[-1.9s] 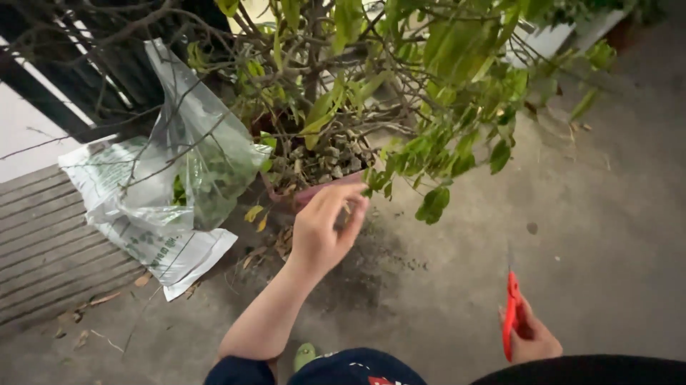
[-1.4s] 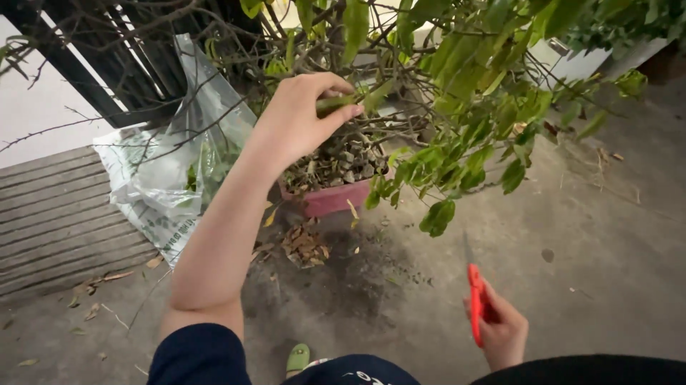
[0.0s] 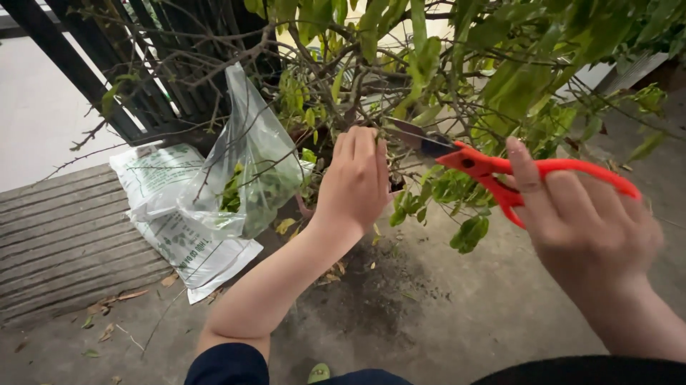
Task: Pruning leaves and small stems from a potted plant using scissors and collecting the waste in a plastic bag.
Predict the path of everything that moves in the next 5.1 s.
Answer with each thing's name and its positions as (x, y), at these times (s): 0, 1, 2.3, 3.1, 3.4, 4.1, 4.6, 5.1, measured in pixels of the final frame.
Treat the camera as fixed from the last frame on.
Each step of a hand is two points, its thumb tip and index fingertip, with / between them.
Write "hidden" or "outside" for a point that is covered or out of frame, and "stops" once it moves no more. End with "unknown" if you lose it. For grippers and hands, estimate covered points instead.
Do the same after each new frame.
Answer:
red-handled scissors: (488, 167) (471, 163) (511, 281) (464, 270) (460, 262) (349, 269) (343, 319) (347, 375)
clear plastic bag of leaves: (247, 166) (247, 166) (247, 166) (247, 166) (247, 166) (247, 166) (247, 166) (256, 156)
left hand: (380, 146)/(379, 144) (381, 135)/(391, 130) (287, 181)/(292, 156) (354, 70)/(363, 61) (360, 102)/(373, 70) (183, 237)/(191, 228) (223, 295)/(230, 292) (234, 224)/(227, 214)
right hand: (525, 148)/(515, 144) (518, 152)/(496, 145) (506, 310)/(526, 281) (478, 299)/(481, 263) (451, 276)/(473, 254) (348, 282)/(357, 255) (339, 338)/(350, 314) outside/(354, 370)

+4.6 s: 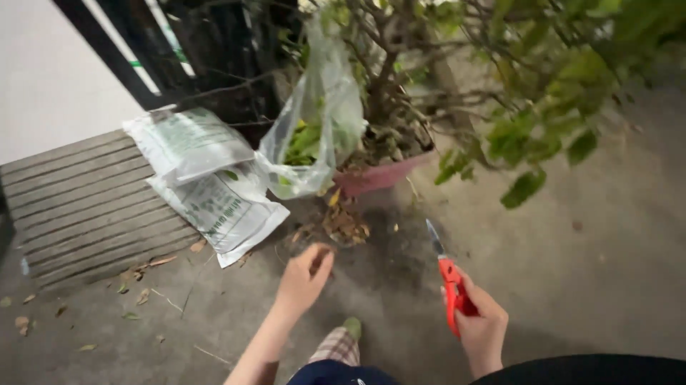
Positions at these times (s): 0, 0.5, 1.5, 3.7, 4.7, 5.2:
red-handled scissors: (449, 278) (459, 329) (359, 179) outside outside outside
clear plastic bag of leaves: (312, 123) (328, 120) (329, 135) (293, 132) stops
left hand: (330, 258)/(333, 256) (310, 191)/(303, 180) (218, 124)/(206, 104) outside outside outside
right hand: (446, 296)/(457, 273) (444, 346)/(465, 325) (332, 183)/(353, 184) outside (177, 17)/(190, 8) outside

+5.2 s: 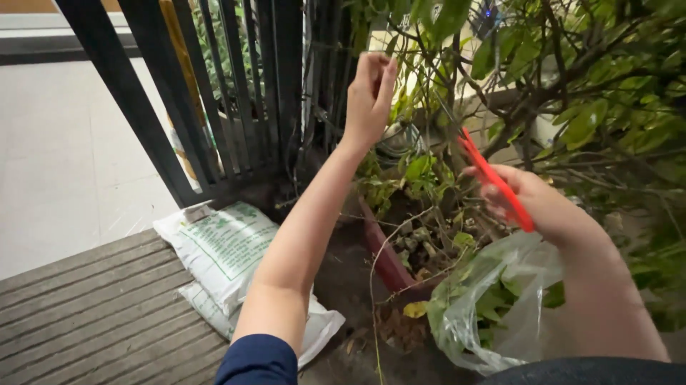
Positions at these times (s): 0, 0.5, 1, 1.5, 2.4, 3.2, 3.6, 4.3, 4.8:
red-handled scissors: (482, 166) (506, 175) (471, 186) (459, 150) (464, 134) (466, 121) (461, 124) (508, 223) (555, 337)
clear plastic bag of leaves: (495, 299) (495, 299) (495, 299) (495, 299) (495, 299) (495, 299) (495, 299) (495, 299) (512, 296)
small green leaf cutting: hidden hidden (423, 91) (421, 99) (423, 87) (416, 78) (408, 81) (429, 114) (463, 212)
left hand: (396, 65)/(397, 67) outside (399, 103)/(400, 92) (403, 107)/(409, 86) (406, 93)/(414, 73) (429, 80)/(426, 73) (407, 89)/(415, 69) (421, 122)/(428, 100) (495, 274)/(477, 281)
right hand: (480, 188)/(465, 178) (504, 202)/(485, 181) (484, 203)/(445, 198) (462, 172)/(447, 169) (463, 155)/(456, 165) (471, 144)/(461, 149) (464, 146)/(453, 147) (515, 260)/(510, 221) (529, 362)/(558, 335)

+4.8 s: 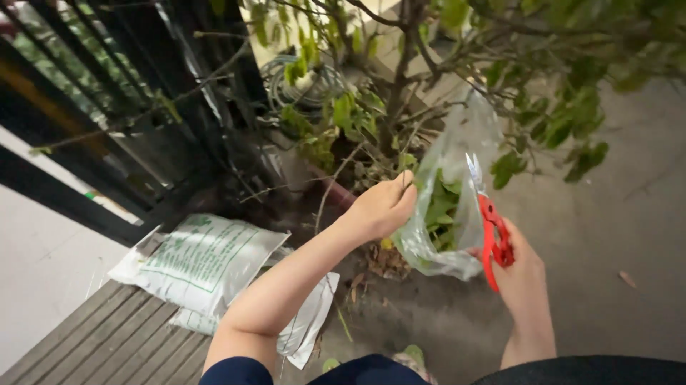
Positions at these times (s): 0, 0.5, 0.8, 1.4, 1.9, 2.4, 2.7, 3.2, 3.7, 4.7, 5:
red-handled scissors: (489, 219) (480, 231) (478, 236) (519, 267) (623, 329) outside (675, 238) outside (665, 154) (640, 148) (640, 147)
clear plastic bag of leaves: (450, 198) (449, 188) (446, 181) (439, 196) (439, 196) (439, 196) (439, 196) (439, 196) (439, 196) hidden hidden
small green leaf cutting: (371, 140) (427, 198) hidden hidden hidden hidden hidden hidden hidden hidden hidden
bunch of green leaf clippings: (585, 160) (585, 160) (585, 160) (585, 160) (585, 160) (585, 160) (585, 160) (585, 160) (588, 162) (603, 163) (605, 163)
left hand: (415, 187)/(403, 200) (412, 192)/(434, 193) (468, 204)/(445, 204) (522, 264)/(525, 249) (574, 291)/(573, 285) (649, 272)/(649, 275) (629, 211)/(630, 219) (629, 161)/(618, 162) (607, 151)/(591, 155) (625, 155)/(612, 157) (627, 154)/(614, 155)
right hand: (473, 251)/(491, 216) (478, 252)/(491, 232) (481, 258)/(482, 234) (508, 276)/(515, 262) (617, 342)/(622, 329) outside (675, 252)/(669, 237) outside/(683, 193) (677, 160)/(660, 164) (651, 150)/(646, 154) (651, 150)/(646, 153)

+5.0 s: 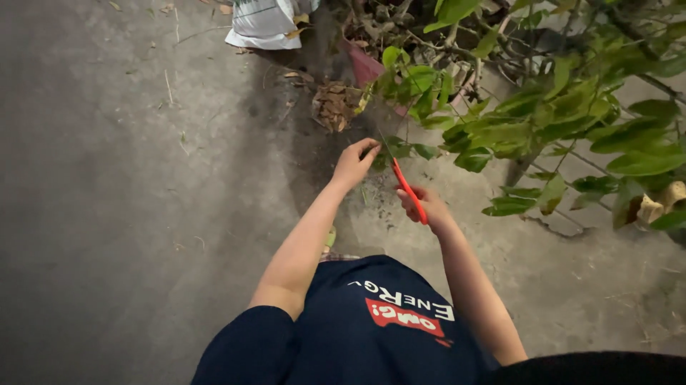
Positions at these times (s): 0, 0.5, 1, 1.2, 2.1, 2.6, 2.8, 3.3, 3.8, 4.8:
red-handled scissors: (403, 181) (401, 181) (454, 224) (462, 219) (422, 181) (422, 180) (422, 175) (419, 161) (430, 166) (478, 216)
bunch of green leaf clippings: (381, 153) (378, 155) (388, 149) (388, 150) (370, 145) (369, 140) (368, 138) (361, 142) (354, 142) (397, 137)
left hand: (379, 147)/(381, 144) (376, 147)/(378, 145) (408, 148)/(387, 142) (400, 147)/(394, 147) (384, 144)/(377, 137) (373, 137)/(374, 139) (377, 135)/(376, 137) (376, 138)/(371, 135) (363, 137)/(359, 138) (417, 140)/(411, 130)
right hand: (395, 190)/(399, 197) (395, 191)/(398, 198) (454, 242)/(439, 235) (458, 238)/(451, 227) (423, 187)/(418, 201) (423, 188)/(417, 197) (423, 185)/(419, 190) (426, 179)/(420, 175) (434, 183)/(431, 181) (475, 230)/(473, 243)

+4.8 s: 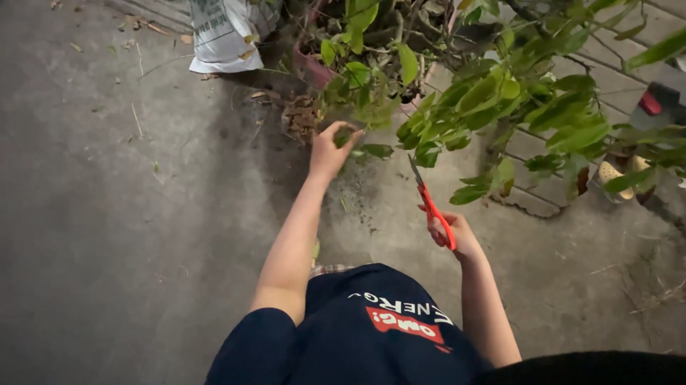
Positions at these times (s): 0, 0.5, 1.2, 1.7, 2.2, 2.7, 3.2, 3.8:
red-handled scissors: (429, 203) (435, 195) (395, 187) (393, 184) (396, 184) (435, 209) (419, 203) (419, 171)
bunch of green leaf clippings: (343, 137) (357, 125) (368, 141) (367, 138) (368, 135) (332, 107) (355, 120) (363, 133)
left hand: (358, 136)/(351, 128) (384, 128)/(382, 118) (376, 145)/(375, 129) (377, 141)/(373, 127) (375, 135)/(377, 131) (348, 102)/(341, 98) (377, 129)/(367, 121) (376, 135)/(369, 143)
right hand: (427, 217)/(428, 230) (433, 207)/(426, 214) (392, 192)/(388, 214) (390, 194)/(389, 211) (389, 198)/(391, 209) (432, 226)/(417, 219) (415, 222)/(405, 220) (415, 187)/(415, 184)

